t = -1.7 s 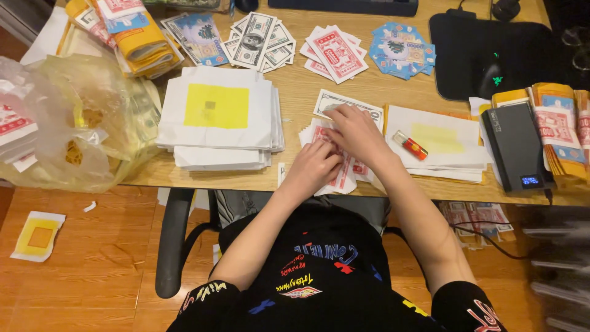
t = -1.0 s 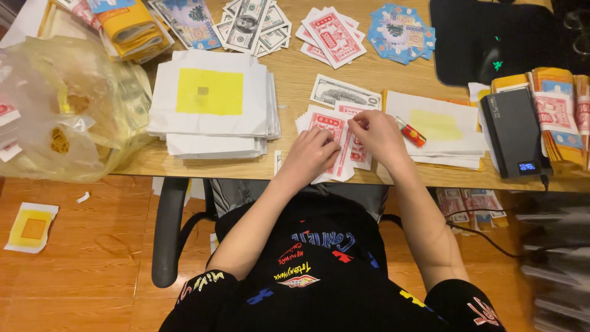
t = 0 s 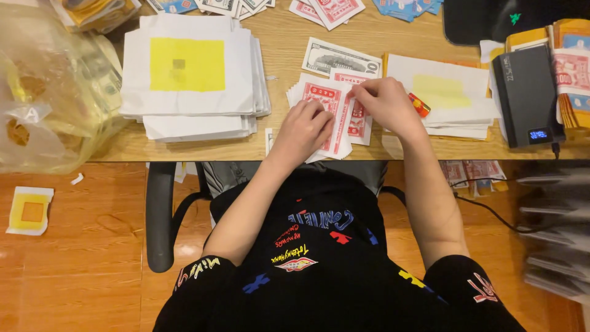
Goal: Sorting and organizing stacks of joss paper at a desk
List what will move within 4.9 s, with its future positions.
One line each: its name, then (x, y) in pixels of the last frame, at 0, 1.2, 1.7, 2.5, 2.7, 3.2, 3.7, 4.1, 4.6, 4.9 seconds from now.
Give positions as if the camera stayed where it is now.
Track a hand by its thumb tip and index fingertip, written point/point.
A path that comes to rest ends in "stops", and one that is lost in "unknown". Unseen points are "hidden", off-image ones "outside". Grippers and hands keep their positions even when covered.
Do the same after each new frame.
loose bunch of red joss notes: (324, 118) (336, 121) (334, 111) (332, 111) stops
left hand: (332, 120)/(330, 118) (340, 130)/(335, 128) (332, 122)/(338, 118) (331, 116)/(340, 94) (328, 119)/(339, 107) (326, 121)/(336, 112) (327, 120)/(339, 104) stops
right hand: (355, 91)/(353, 100) (357, 104)/(362, 103) (362, 99)/(363, 86) (347, 115)/(348, 109) (355, 96)/(351, 97) (354, 88)/(357, 83) (345, 116)/(344, 114) (352, 91)/(353, 85) (357, 90)/(351, 88) (351, 88)/(349, 81)

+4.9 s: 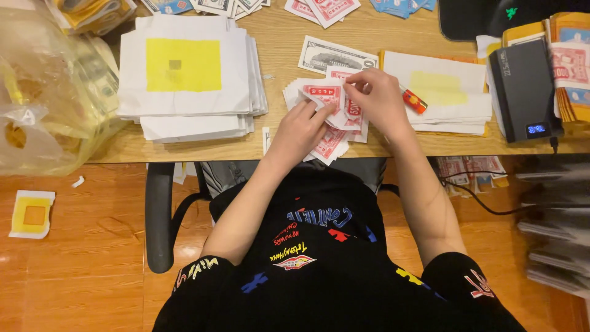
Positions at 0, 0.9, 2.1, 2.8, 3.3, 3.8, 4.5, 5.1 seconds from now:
loose bunch of red joss notes: (329, 105) (338, 115) (314, 71) outside outside outside stops
loose bunch of red joss notes: hidden (322, 119) (322, 119) (322, 119) (322, 119) (322, 119) (320, 115) (367, 105)
left hand: (325, 121)/(336, 106) (321, 101)/(287, 57) (301, 84)/(303, 73) (298, 98)/(302, 93) (295, 103)/(300, 97) (328, 121)/(323, 123) (326, 119)/(318, 125) (297, 127)/(293, 135)
right hand: (347, 87)/(346, 79) (349, 97)/(360, 65) (338, 98)/(339, 89) outside outside unknown

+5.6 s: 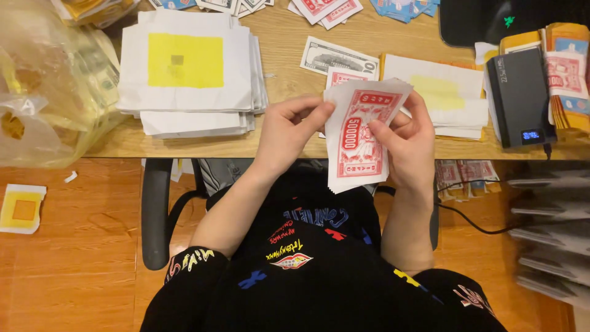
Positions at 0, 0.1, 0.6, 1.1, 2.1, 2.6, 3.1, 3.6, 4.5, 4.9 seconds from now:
loose bunch of red joss notes: (363, 135) (363, 135) (361, 134) (360, 135) (364, 125) (365, 129) (363, 129) (353, 99) outside outside
left hand: (331, 106)/(334, 102) (328, 104)/(335, 106) (332, 104)/(336, 104) (329, 106)/(333, 103) (343, 113)/(339, 103) (333, 101)/(333, 96) (329, 100)/(325, 73) (330, 100)/(336, 81) (313, 96)/(316, 78) (326, 110)/(330, 104)
right hand: (368, 124)/(397, 84) (368, 124)/(395, 85) (366, 125)/(392, 88) (365, 127)/(390, 89) (361, 125)/(378, 101) (360, 127)/(359, 120) (358, 126)/(357, 121) (353, 99)/(354, 86) (350, 0)/outside outside

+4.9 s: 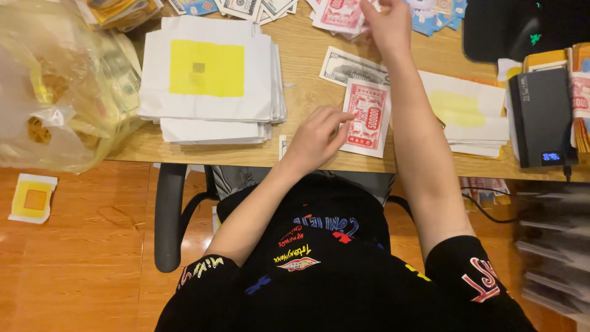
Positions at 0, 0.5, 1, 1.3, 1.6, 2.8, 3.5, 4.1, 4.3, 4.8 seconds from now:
loose bunch of red joss notes: (342, 9) (353, 5) stops
red joss note stack with red band: (366, 118) (370, 119) (375, 119) (379, 111) (365, 100) (314, 108) (325, 127) (344, 124) (349, 135) (335, 151)
red lighter: (461, 149) (461, 149) (461, 149) (461, 149) (460, 135) (458, 94) (371, 146) (339, 155) (347, 158) (335, 161)
left hand: (347, 126)/(351, 120) (356, 143)/(350, 141) (353, 143)/(349, 139) (383, 144)/(367, 94) (366, 124)/(347, 69) (268, 92)/(328, 79) (302, 106)/(344, 96) (311, 115)/(356, 113) (312, 119)/(366, 122) (333, 125)/(373, 115)
right hand: outside/(376, 6) (360, 92)/(367, 78) (379, 95)/(378, 83) (377, 84)/(372, 53) (365, 87)/(364, 38) (434, 104)/(438, 96) (363, 146)/(364, 128) (338, 153)/(340, 144) (335, 159)/(344, 147) (338, 158)/(336, 139)

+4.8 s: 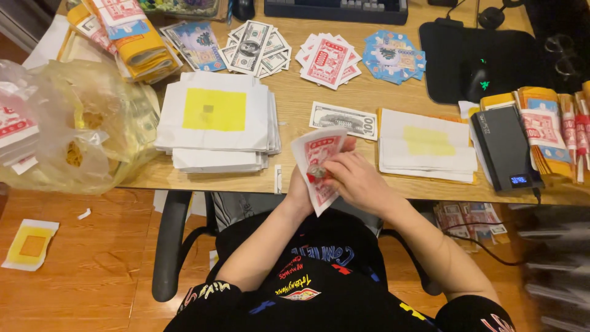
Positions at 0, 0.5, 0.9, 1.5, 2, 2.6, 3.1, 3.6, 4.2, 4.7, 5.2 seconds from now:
red joss note stack with red band: (320, 169) (324, 168) (314, 166) (313, 170) (317, 173) (314, 170) (312, 169) (325, 180) (325, 176) (332, 168) (309, 168)
red lighter: (318, 172) (327, 170) (316, 178) (311, 178) (312, 175) (314, 170) (309, 179) (325, 190) (323, 190) (319, 185) (315, 180)
left hand: (319, 151)/(353, 144) (312, 145)/(345, 142) (292, 144)/(311, 124) (296, 150)/(326, 138) (314, 151)/(337, 156) (293, 139)/(335, 132) (287, 154)/(314, 134) (300, 151)/(338, 151) (311, 146)/(348, 156) (320, 150)/(326, 123) (294, 140)/(325, 147)
right hand: (325, 181)/(323, 164) (331, 180)/(323, 175) (313, 176)/(319, 167) (314, 178)/(313, 172) (329, 185)/(319, 177) (317, 182)/(316, 168) (321, 184)/(315, 179) (331, 190)/(325, 188) (337, 186)/(326, 181) (329, 175)/(330, 162) (320, 174)/(317, 169)

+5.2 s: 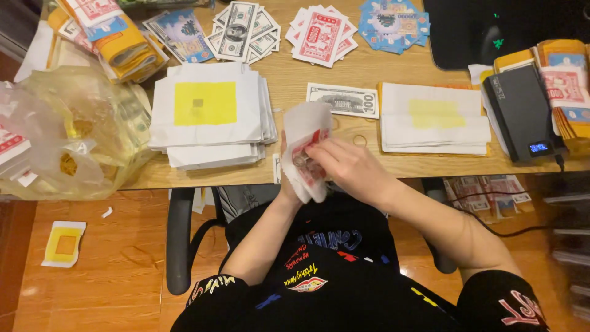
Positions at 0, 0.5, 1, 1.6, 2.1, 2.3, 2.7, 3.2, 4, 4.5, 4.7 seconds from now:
red joss note stack with red band: (306, 152) (314, 152) (308, 139) (312, 150) (324, 134) (309, 126) (311, 118) (357, 118) (342, 126) (335, 126) (333, 125)
red lighter: (309, 165) (313, 164) (306, 154) (307, 164) (321, 146) (379, 121) (398, 116) hidden hidden hidden hidden
left hand: (287, 124)/(321, 128) (285, 136)/(331, 133) (281, 131)/(316, 120) (293, 141)/(315, 134) (312, 141)/(310, 138) (293, 134)/(287, 125) (301, 127)/(288, 114) (341, 139)/(329, 126) (330, 144)/(324, 141) (324, 141)/(318, 139) (323, 140)/(318, 137)
right hand: (314, 159)/(310, 153) (314, 171)/(315, 158) (310, 161)/(310, 156) (303, 174)/(305, 154) (323, 148)/(321, 134) (369, 124)/(372, 110) (399, 118)/(403, 108) (361, 135)/(375, 106) (367, 136)/(379, 111) (381, 129)/(392, 101) (384, 127)/(391, 101)

